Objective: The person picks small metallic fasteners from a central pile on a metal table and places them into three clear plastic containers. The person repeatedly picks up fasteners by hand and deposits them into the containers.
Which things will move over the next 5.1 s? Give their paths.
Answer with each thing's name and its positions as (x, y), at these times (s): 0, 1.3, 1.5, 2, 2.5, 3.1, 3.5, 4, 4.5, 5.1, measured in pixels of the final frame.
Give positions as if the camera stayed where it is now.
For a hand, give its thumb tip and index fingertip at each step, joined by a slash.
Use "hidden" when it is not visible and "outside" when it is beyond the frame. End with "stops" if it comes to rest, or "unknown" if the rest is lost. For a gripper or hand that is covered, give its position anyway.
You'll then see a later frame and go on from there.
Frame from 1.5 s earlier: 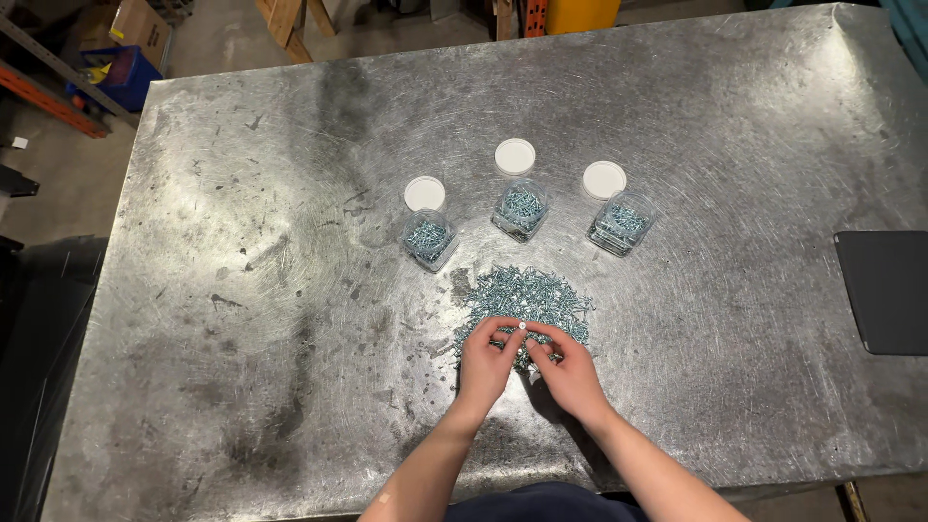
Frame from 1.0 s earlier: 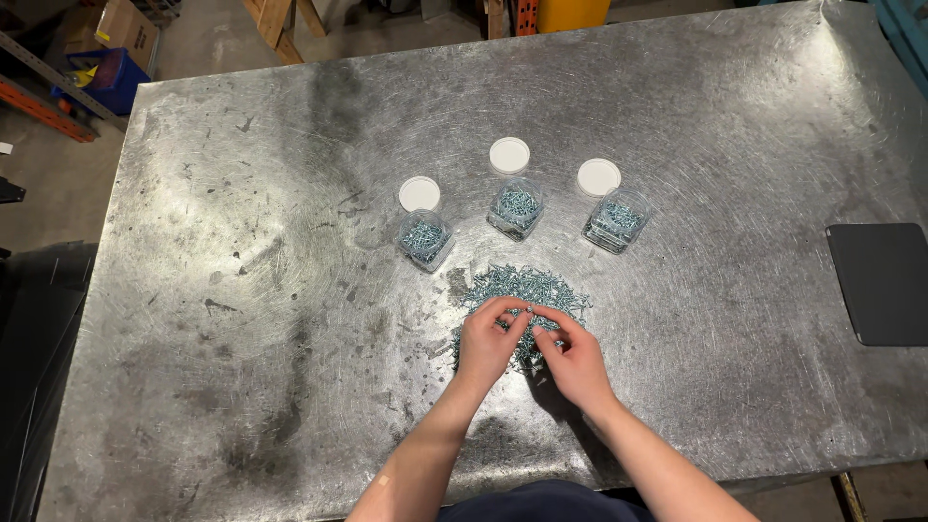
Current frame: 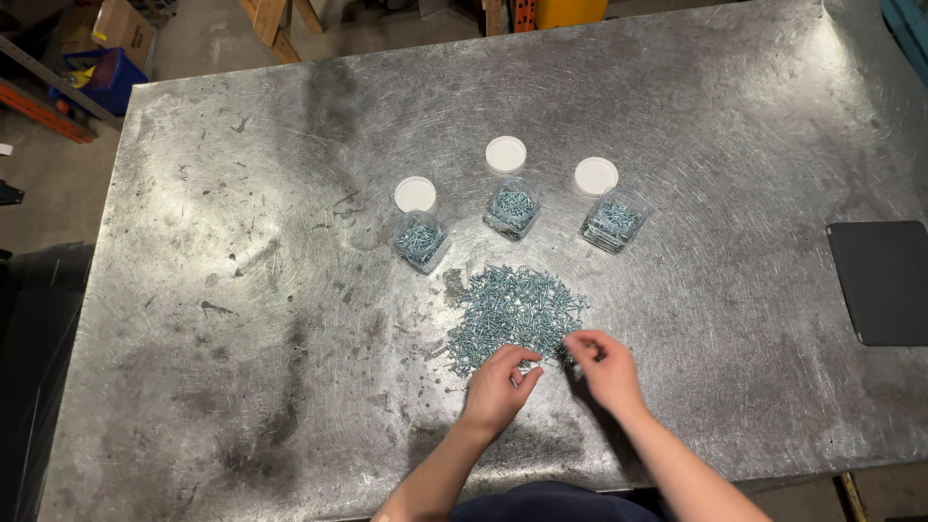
small silver screw: hidden hidden hidden hidden (573, 304) (548, 370) (534, 329) (530, 309) (531, 306) (583, 317)
left hand: (539, 370)/(541, 363) (503, 375)/(510, 368) (496, 375)/(502, 371) (494, 371)/(499, 368) (495, 372)/(500, 363) (545, 385)/(544, 370) (531, 336)/(534, 329) (525, 309)/(532, 304) (529, 306)/(533, 300) (525, 376)/(524, 364)
right hand: (567, 343)/(566, 339) (530, 318)/(522, 309) (535, 316)/(528, 309) (549, 319)/(533, 315) (572, 310)/(571, 300) (546, 374)/(547, 364) (533, 341)/(535, 326) (533, 325)/(534, 307) (533, 324)/(534, 302) (583, 319)/(587, 314)

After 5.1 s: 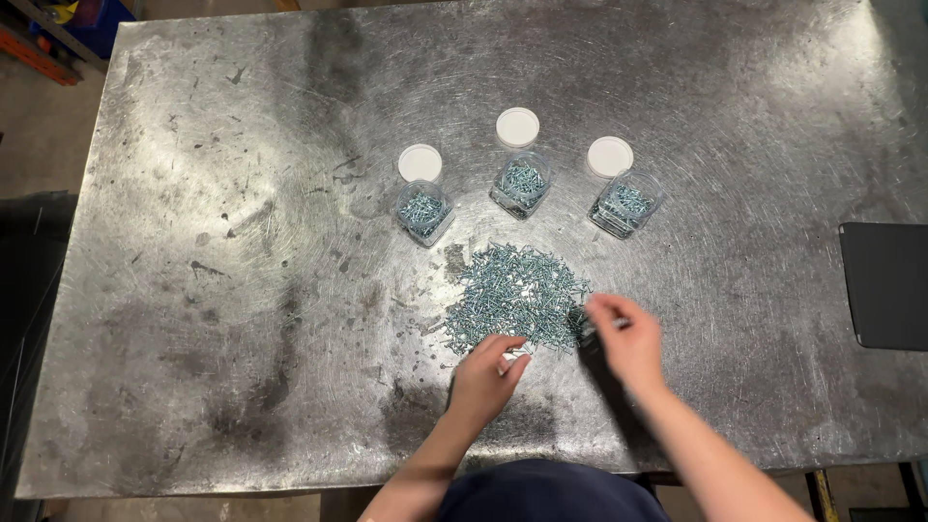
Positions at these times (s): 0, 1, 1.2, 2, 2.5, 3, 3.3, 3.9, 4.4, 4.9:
small silver screw: hidden hidden hidden hidden (501, 304) (548, 332) (541, 292) (547, 276) (550, 299) (542, 167)
left hand: (525, 357)/(525, 345) (495, 316)/(491, 304) (502, 308)/(498, 294) (500, 306)/(495, 302) (505, 306)/(504, 304) (547, 346)/(547, 332) (538, 297)/(540, 291) (541, 277)/(546, 271) (547, 314)/(543, 299) (501, 350)/(497, 340)
right hand: (588, 304)/(593, 299) (597, 336)/(599, 337) (592, 377)/(591, 376) (598, 385)/(596, 384) (588, 368)/(582, 370) (551, 335)/(550, 327) (539, 305)/(540, 290) (548, 290)/(549, 275) (556, 303)/(555, 297) (543, 167)/(546, 163)

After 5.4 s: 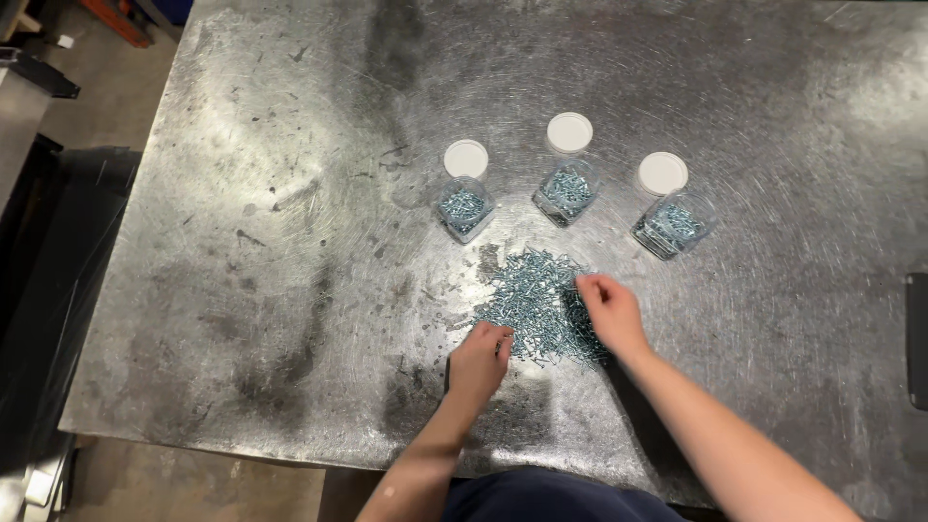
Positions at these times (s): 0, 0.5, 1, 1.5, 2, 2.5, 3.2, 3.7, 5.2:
small silver screw: hidden hidden (534, 292) (545, 343) (569, 317) (574, 309) (572, 317) (578, 303) hidden
left hand: (509, 340)/(512, 333) (522, 302)/(522, 296) (536, 297)/(532, 292) (550, 348)/(537, 333) (565, 324)/(569, 314) (567, 311)/(571, 305) (565, 323)/(569, 316) (551, 342)/(543, 329) (528, 322)/(524, 309)
right hand: (579, 279)/(573, 284) (612, 387)/(598, 387) (615, 384)/(600, 384) (576, 360)/(570, 356) (573, 337)/(569, 317) (575, 325)/(575, 301) (574, 332)/(573, 315) (579, 307)/(579, 298) (607, 380)/(599, 372)

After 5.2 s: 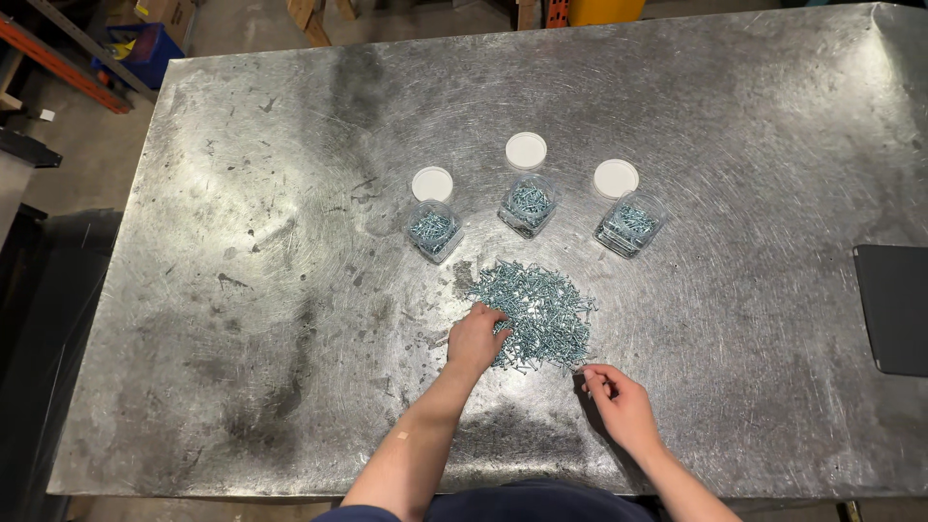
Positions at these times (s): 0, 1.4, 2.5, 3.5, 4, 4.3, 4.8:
small silver screw: hidden (531, 310) (541, 311) (543, 184) hidden hidden hidden
left hand: (509, 331)/(505, 319) (534, 316)/(524, 292) (535, 319)/(530, 284) (486, 352)/(480, 333) (490, 349)/(488, 336) (490, 316)/(491, 306) (504, 312)/(499, 301)
right hand: (588, 378)/(581, 372) (539, 330)/(534, 312) (537, 323)/(539, 311) (546, 186)/(549, 181) (562, 279)/(563, 274) (586, 362)/(582, 352) (583, 388)/(575, 383)

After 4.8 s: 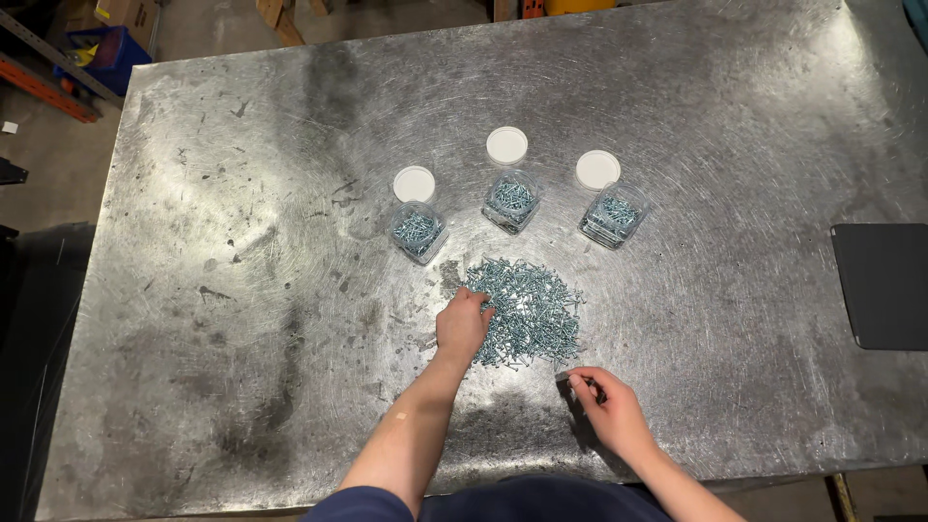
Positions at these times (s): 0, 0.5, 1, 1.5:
left hand: (493, 310)/(487, 299) (489, 307)/(488, 310) (495, 340)/(494, 335) (506, 342)/(500, 339)
right hand: (574, 382)/(566, 377) (576, 375)/(570, 369) (540, 348)/(535, 340) (547, 365)/(542, 358)

